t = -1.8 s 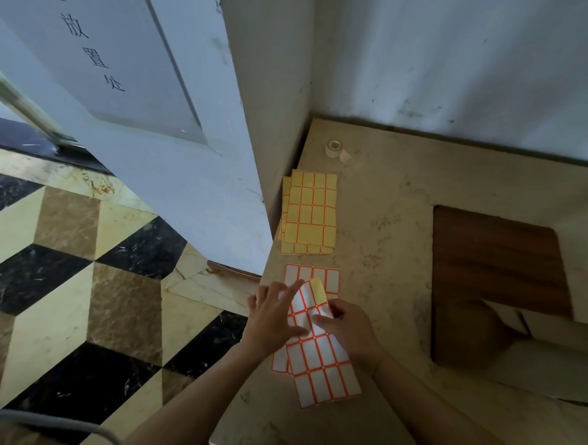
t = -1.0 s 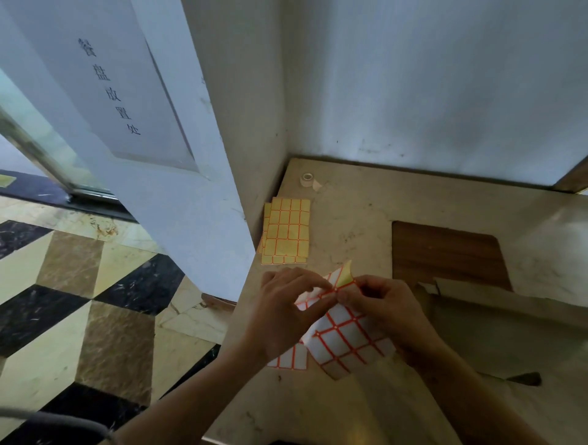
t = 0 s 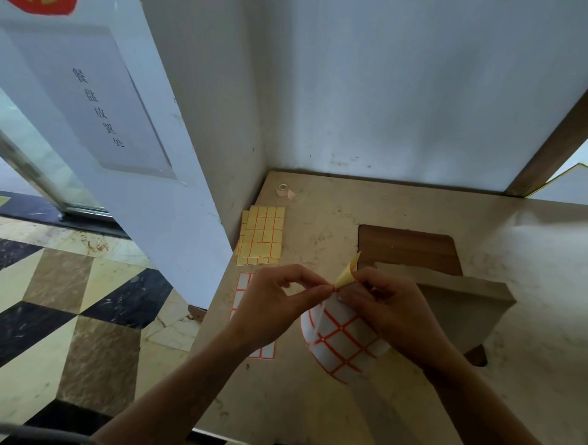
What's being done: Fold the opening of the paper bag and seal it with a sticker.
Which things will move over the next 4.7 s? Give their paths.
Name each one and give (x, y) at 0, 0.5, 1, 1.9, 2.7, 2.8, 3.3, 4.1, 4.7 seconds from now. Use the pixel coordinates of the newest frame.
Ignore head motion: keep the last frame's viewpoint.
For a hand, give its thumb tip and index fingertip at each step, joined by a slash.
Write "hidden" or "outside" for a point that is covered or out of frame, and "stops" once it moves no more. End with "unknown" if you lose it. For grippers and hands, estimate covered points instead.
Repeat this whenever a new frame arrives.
red-bordered white label sheet: (342, 330) (328, 320) (299, 328) (298, 351) stops
small white sticker: (294, 267) (301, 269) (258, 264) (266, 265) (430, 254) (434, 257) (443, 290) (437, 295) (438, 296)
brown paper bag: (455, 307) (455, 307) (455, 307) (455, 307) (407, 316) (403, 319) (407, 324) (405, 327) (406, 329)
left hand: (329, 286)/(332, 285) (293, 262)/(296, 265) (246, 257)/(247, 261) (264, 260)/(265, 258) (422, 250)/(422, 247) (428, 253)/(424, 250) (435, 291)/(435, 287) (443, 288)/(442, 286) (441, 294)/(434, 292)
right hand: (343, 290)/(337, 290) (330, 275)/(324, 270) (306, 288)/(300, 284) (315, 302)/(313, 291) (452, 298)/(444, 285) (451, 301)/(444, 292) (461, 320)/(446, 309) (454, 313)/(444, 309) (451, 326)/(443, 304)

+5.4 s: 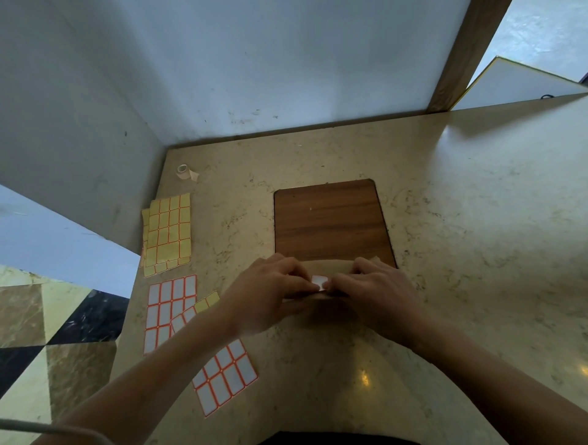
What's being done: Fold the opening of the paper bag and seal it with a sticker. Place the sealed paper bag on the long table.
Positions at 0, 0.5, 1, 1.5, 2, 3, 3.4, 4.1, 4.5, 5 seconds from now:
brown paper bag: (328, 301) (327, 299) (325, 300) (324, 299) (325, 298) (321, 298) (321, 301) (300, 279) (158, 366) hidden
left hand: (307, 301)/(319, 286) (306, 297)/(312, 288) (301, 294)/(321, 277) (297, 287)/(313, 278) (314, 283)/(327, 274) (260, 277)/(264, 271) (257, 276)/(261, 271) (164, 248)/(167, 246) outside unknown
right hand: (335, 294)/(323, 279) (343, 309)/(322, 291) (339, 296)/(311, 272) (344, 299)/(324, 283) (338, 289)/(316, 272) (392, 284)/(384, 274) (390, 280)/(386, 270) (388, 197)/(392, 180) (248, 218)/(245, 200) unknown

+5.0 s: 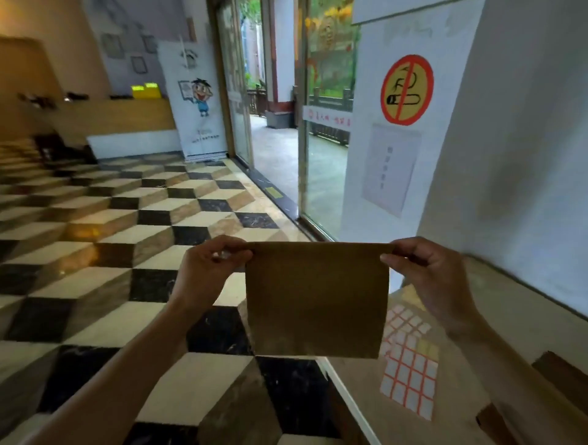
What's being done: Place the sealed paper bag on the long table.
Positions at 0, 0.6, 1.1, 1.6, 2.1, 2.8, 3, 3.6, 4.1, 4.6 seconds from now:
brown paper bag: (317, 298) outside outside outside outside outside outside outside outside outside
left hand: (248, 254)/(254, 247) outside outside outside outside outside outside outside outside outside
right hand: (383, 258)/(384, 250) (70, 312)/(70, 304) outside outside outside outside outside outside outside outside

